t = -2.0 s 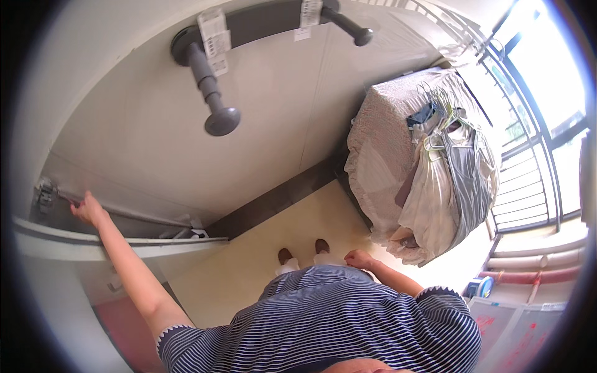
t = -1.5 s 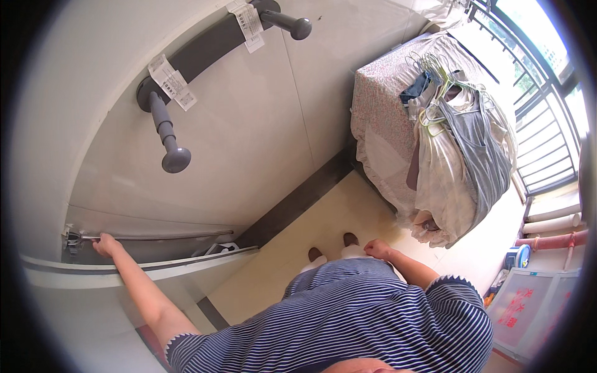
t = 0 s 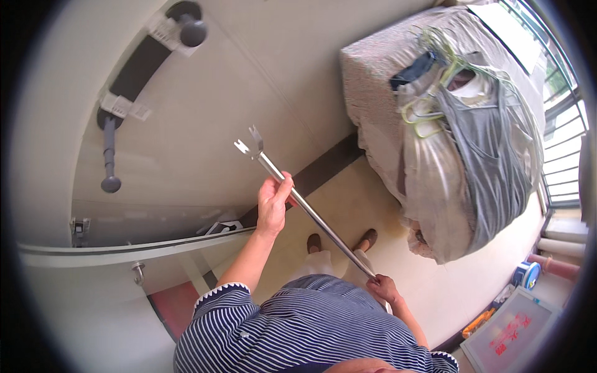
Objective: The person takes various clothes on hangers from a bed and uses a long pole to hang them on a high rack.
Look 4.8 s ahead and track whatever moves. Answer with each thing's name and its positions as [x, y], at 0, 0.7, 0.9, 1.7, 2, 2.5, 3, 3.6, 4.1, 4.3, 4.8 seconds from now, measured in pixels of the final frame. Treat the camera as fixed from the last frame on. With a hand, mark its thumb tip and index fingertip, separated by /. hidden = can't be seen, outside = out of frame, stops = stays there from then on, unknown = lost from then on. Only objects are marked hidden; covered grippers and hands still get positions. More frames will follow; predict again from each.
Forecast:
long metal forked pole: [312, 214] [475, 190] [471, 200] [510, 225] [517, 249] [510, 282] hidden hidden hidden hidden hidden
gray tank top on hanger: [490, 159] [484, 157] [484, 157] [555, 216] [554, 267] [543, 301] [514, 303] [514, 264] [524, 282] [524, 289] [531, 280]
left hand: [285, 178]/[288, 177] [438, 88]/[429, 85] [435, 82]/[430, 81] unknown
right hand: [368, 284]/[374, 284] [415, 290]/[410, 302] [401, 290]/[396, 300] [410, 313]/[403, 324] [411, 322]/[402, 327] [402, 322]/[401, 320] unknown

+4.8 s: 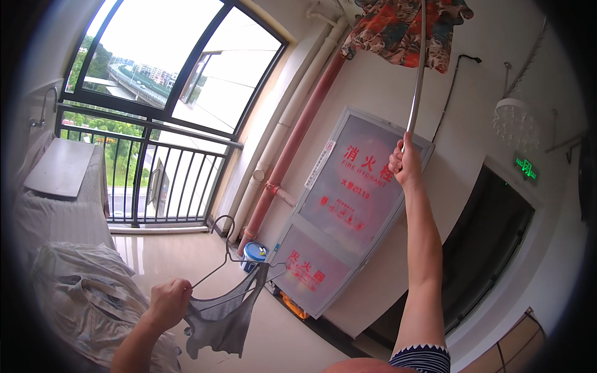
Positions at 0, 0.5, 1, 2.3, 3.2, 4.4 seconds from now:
long metal forked pole: [422, 61] [412, 45] [440, 60] [543, 172] [547, 155] [520, 244]
gray tank top on hanger: [222, 322] [201, 321] [204, 320] [289, 311] [326, 335] [319, 333]
orange floral shirt on hanger: [406, 33] [407, 32] [450, 42] [536, 142] [541, 132] [505, 131]
left hand: [189, 291]/[188, 290] [180, 294]/[179, 294] [176, 293]/[175, 292] [265, 292]/[265, 292] [299, 308]/[298, 309] [295, 310]/[293, 309]
right hand: [408, 132]/[401, 147] [397, 112]/[390, 127] [425, 113]/[417, 129] [522, 254]/[514, 262] [541, 206]/[534, 212] [505, 264]/[501, 272]

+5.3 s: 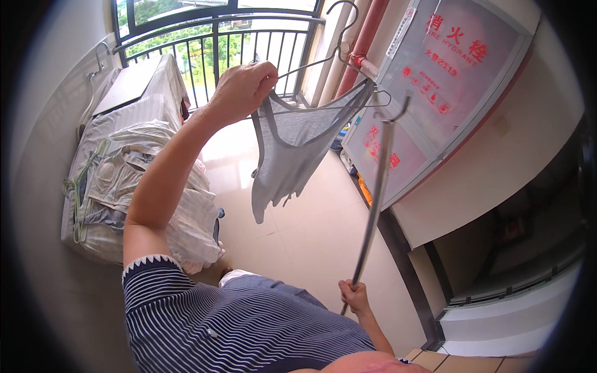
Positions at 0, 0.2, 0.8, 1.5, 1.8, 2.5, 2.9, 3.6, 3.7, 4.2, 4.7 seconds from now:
long metal forked pole: [376, 205] [360, 192] [368, 190] [373, 193] [375, 180] [400, 139] [408, 91] outside hidden hidden hidden
gray tank top on hanger: [291, 159] [300, 156] [316, 189] [321, 185] [321, 176] [382, 112] [406, 77] hidden hidden hidden hidden
left hand: [273, 79]/[271, 77] [285, 82]/[283, 81] [296, 92]/[295, 92] [301, 94]/[300, 93] [305, 78]/[303, 76] [374, 189]/[376, 174] [413, 111]/[414, 108] [353, 175]/[373, 151] [317, 189]/[331, 171] [246, 216]/[252, 207] [228, 225]/[234, 218]
right hand: [341, 282]/[345, 293] [330, 274]/[336, 285] [327, 274]/[334, 285] [326, 279]/[334, 288] [324, 270]/[334, 280] [323, 224]/[324, 226] [292, 275]/[294, 280] [440, 90]/[431, 113] [459, 37]/[450, 61] unknown

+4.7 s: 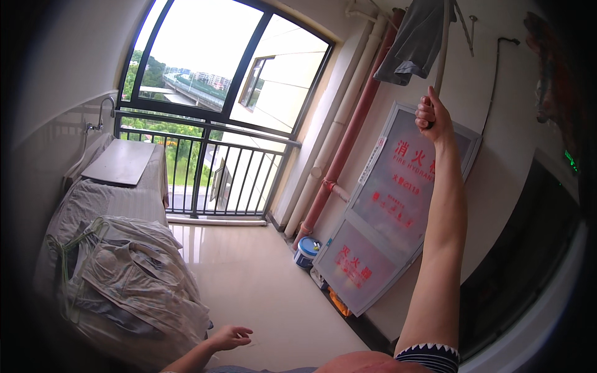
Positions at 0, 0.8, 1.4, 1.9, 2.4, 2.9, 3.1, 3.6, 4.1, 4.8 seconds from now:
long metal forked pole: [445, 37] [365, 256] [316, 250] [332, 237] [281, 257] [327, 258] [335, 260] [344, 262] [348, 257] [357, 256]
beige patterned bra on hanger: [126, 275] [126, 275] [126, 275] [144, 285] [207, 241] [274, 234] [275, 237] [283, 239] [286, 238] [312, 249]
left hand: [250, 340]/[251, 334] [124, 271]/[124, 266] [58, 260]/[57, 260] [95, 211]/[95, 204] [231, 139]/[232, 133] [307, 145]/[307, 141] [319, 151]/[320, 146] [329, 152]/[330, 148] [339, 153]/[340, 149] [359, 191]/[357, 187]
right hand: [432, 87]/[428, 101] [379, 224]/[376, 237] [296, 310]/[303, 316] [308, 330]/[314, 336] outside outside outside outside outside outside

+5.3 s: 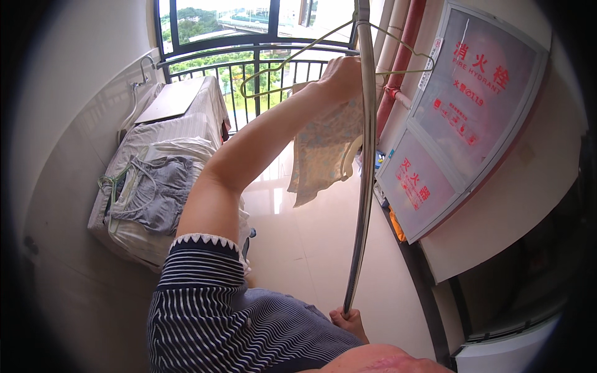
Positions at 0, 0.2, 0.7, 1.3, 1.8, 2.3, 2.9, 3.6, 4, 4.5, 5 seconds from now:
long metal forked pole: [369, 154] [361, 156] [381, 155] [459, 158] [489, 131] [508, 76] outside [519, 4] [516, 2] [510, 9] [500, 39]
beige patterned bra on hanger: [326, 140] [326, 140] [353, 147] [431, 111] [478, 71] [476, 12] hidden hidden outside outside outside
left hand: [365, 80]/[365, 76] [368, 76]/[369, 72] [398, 84]/[399, 83] [463, 174]/[469, 167] [495, 97]/[502, 101] [442, 131]/[457, 124] [376, 171]/[378, 170] [377, 180]/[377, 181] [374, 182]/[375, 183] [365, 186]/[365, 187] [344, 193]/[345, 195]
right hand: [332, 312]/[334, 323] [328, 311]/[330, 321] [334, 304]/[336, 314] [374, 287]/[373, 283] [348, 278]/[347, 280] [461, 164]/[454, 173] [515, 39]/[514, 48] [527, 51]/[528, 62] [525, 53]/[525, 64] [515, 59]/[514, 68] [482, 95]/[480, 107]

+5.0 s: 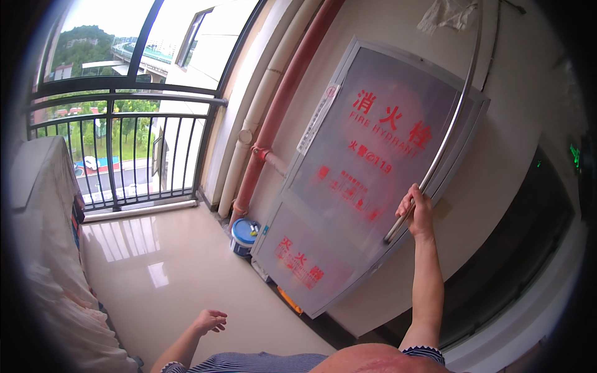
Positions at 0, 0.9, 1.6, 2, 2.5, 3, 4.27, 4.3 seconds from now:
long metal forked pole: [462, 103] [221, 284] [146, 299] [133, 300] [159, 290] [262, 282] [423, 250] [426, 247]
gray sports bra on hanger: hidden hidden [72, 332] hidden [82, 285] [190, 284] [393, 170] [394, 169]
left hand: [224, 319]/[226, 317] [103, 356]/[101, 350] unknown
right hand: [418, 183]/[413, 198] [243, 336]/[253, 340] outside outside outside outside outside outside

